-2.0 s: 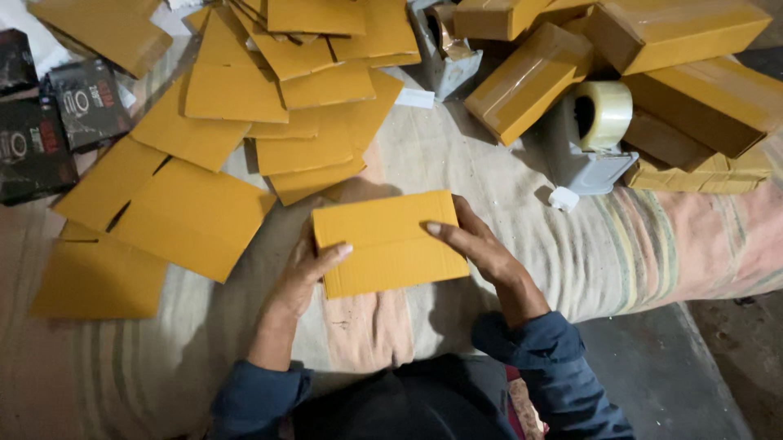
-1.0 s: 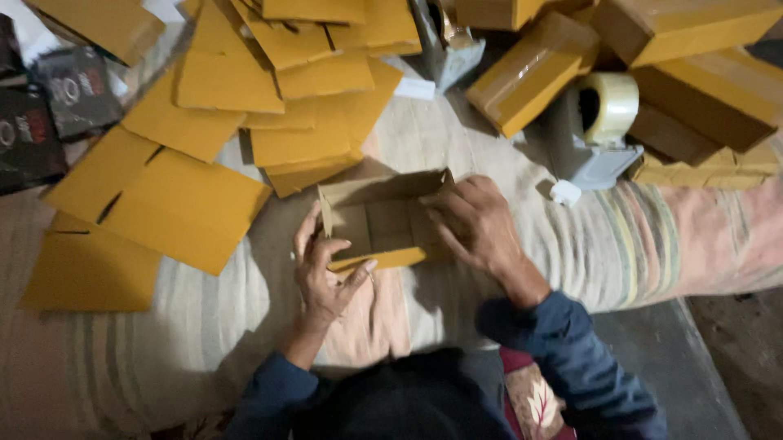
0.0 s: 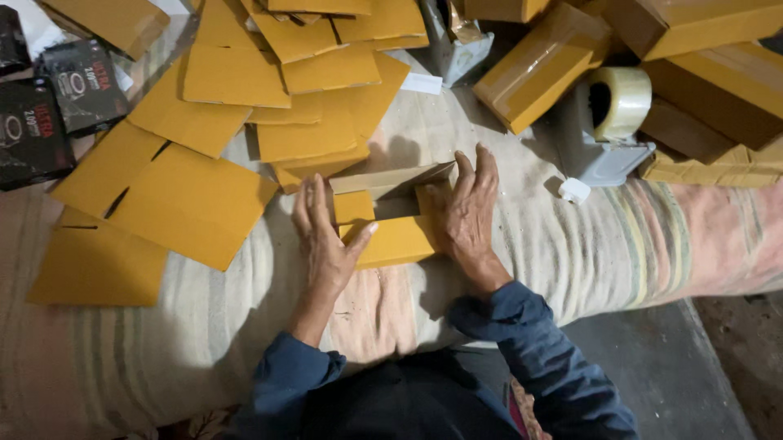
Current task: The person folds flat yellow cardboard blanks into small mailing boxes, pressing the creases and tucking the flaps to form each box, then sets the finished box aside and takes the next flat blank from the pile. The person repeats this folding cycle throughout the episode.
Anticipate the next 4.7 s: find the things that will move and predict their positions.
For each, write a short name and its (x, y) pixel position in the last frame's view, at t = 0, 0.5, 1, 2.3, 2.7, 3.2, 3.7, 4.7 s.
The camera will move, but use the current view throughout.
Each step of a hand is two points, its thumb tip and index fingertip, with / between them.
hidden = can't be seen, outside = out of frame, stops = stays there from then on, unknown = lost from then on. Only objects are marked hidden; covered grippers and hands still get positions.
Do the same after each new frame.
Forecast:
left hand: (370, 228)/(317, 183) (345, 228)/(333, 198) (321, 233)/(315, 194) (428, 184)/(421, 184) (373, 197)/(363, 194) (375, 190)/(370, 187) (380, 197)/(375, 189) (389, 202)/(389, 183)
right hand: (427, 190)/(455, 157) (359, 232)/(374, 192) (366, 207)/(379, 168) (432, 194)/(438, 186) (419, 199)/(424, 180) (407, 188)/(413, 190) (381, 184)/(393, 187) (398, 202)/(409, 192)

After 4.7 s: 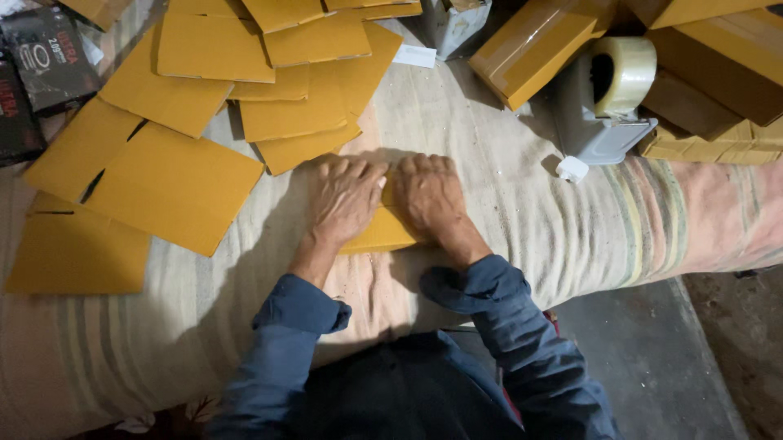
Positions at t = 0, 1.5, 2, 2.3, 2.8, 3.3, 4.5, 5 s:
left hand: (382, 182)/(382, 162) (363, 260)/(359, 188) (376, 244)/(359, 185) (370, 206)/(358, 169) (371, 195)/(315, 168) (363, 224)/(326, 182) (328, 233)/(326, 212) (367, 190)/(349, 158)
right hand: (391, 182)/(402, 171) (415, 256)/(432, 167) (402, 247)/(428, 171) (376, 209)/(389, 167) (418, 191)/(436, 156) (417, 222)/(442, 174) (335, 197)/(339, 166) (417, 168)/(430, 164)

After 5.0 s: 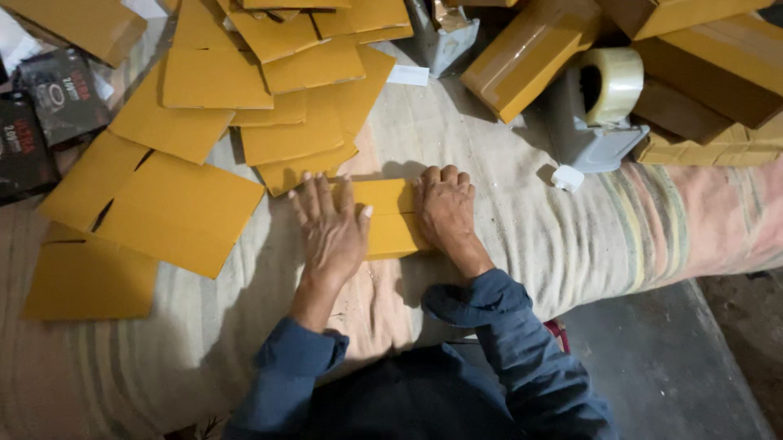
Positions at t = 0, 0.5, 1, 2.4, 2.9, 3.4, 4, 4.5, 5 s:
left hand: (368, 206)/(349, 176) (393, 182)/(385, 181) (360, 218)/(341, 188) (379, 268)/(366, 200) (382, 207)/(369, 176) (366, 176)/(353, 182) (371, 183)/(359, 180) (371, 181)/(357, 183) (385, 266)/(372, 197)
right hand: (417, 183)/(429, 178) (431, 182)/(437, 178) (429, 182)/(433, 178) (396, 264)/(409, 183) (403, 212)/(424, 173) (395, 185)/(409, 189) (387, 189)/(400, 189) (382, 184)/(397, 183) (396, 259)/(401, 182)

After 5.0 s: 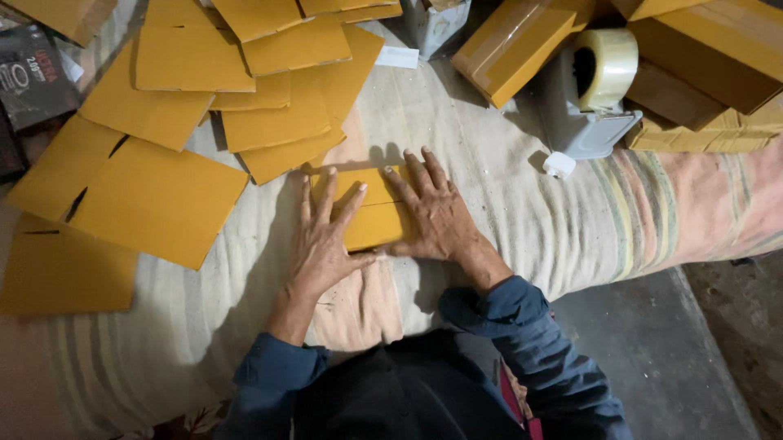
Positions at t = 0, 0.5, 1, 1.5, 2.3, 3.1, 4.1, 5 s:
yellow cardboard box: (371, 209) (373, 205) (376, 204) (378, 203) (380, 206) (375, 206) (381, 205) (282, 208)
left hand: (375, 255)/(361, 184) (368, 253)/(349, 186) (353, 238)/(335, 190) (377, 195)/(351, 160) (362, 168)/(350, 167) (373, 222)/(361, 180) (358, 189)/(342, 166) (200, 202)/(229, 181)
right hand: (386, 248)/(391, 169) (395, 248)/(414, 172) (415, 238)/(421, 175) (412, 214)/(430, 171) (393, 164)/(403, 164) (386, 205)/(408, 165) (410, 185)/(425, 151) (351, 198)/(359, 159)

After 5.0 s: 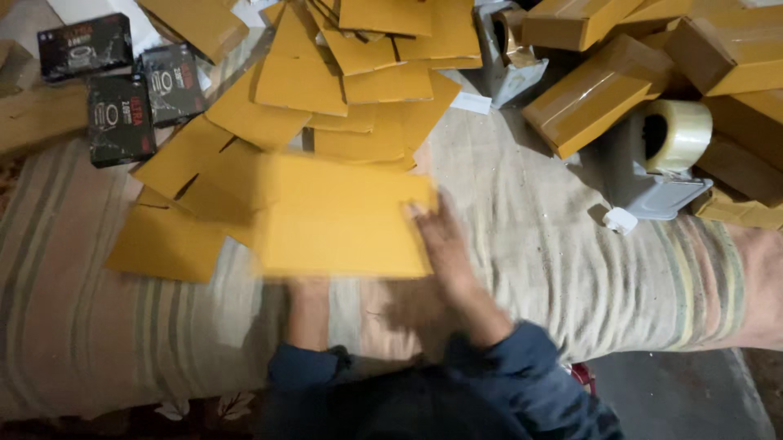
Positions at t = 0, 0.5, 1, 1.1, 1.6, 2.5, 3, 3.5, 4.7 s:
yellow cardboard box blank: (214, 177) (247, 209) (421, 277) (429, 266) (439, 217) (446, 215) (443, 214) (438, 211) (438, 219)
left hand: (278, 203)/(302, 189) (265, 257)/(291, 244) (346, 353)/(352, 348) (346, 337)/(347, 329) (341, 222)/(358, 197) (399, 255)/(360, 194) (406, 261)/(365, 197) (415, 267)/(397, 220) (401, 231)/(389, 194)
right hand: (411, 220)/(422, 187) (337, 342)/(319, 306) (501, 237)/(496, 217) (516, 234)/(511, 212) (545, 220)/(521, 201) (536, 191)/(529, 173) (452, 214)/(457, 203) (443, 238)/(451, 142) (428, 217)/(453, 179)

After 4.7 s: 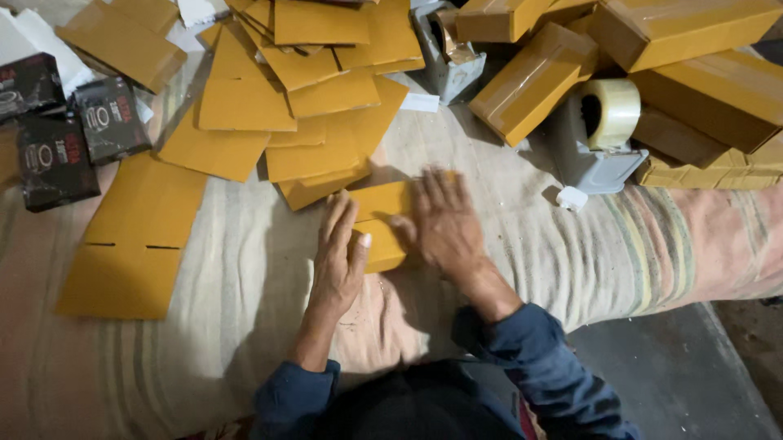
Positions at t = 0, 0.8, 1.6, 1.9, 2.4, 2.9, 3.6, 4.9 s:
yellow cardboard box blank: (401, 221) (400, 228) (394, 230) (402, 216) (398, 237) (397, 229) (398, 233) (398, 241)
left hand: (367, 238)/(351, 202) (384, 225)/(374, 188) (354, 239)/(338, 212) (361, 256)/(311, 182) (366, 277)/(340, 236) (369, 268)/(346, 233) (370, 269)/(358, 231) (323, 258)/(313, 211)
right hand: (393, 220)/(413, 179) (416, 202)/(432, 164) (441, 218)/(449, 194) (444, 242)/(467, 158) (452, 273)/(456, 230) (416, 252)/(404, 186) (461, 222)/(434, 209) (357, 239)/(374, 199)

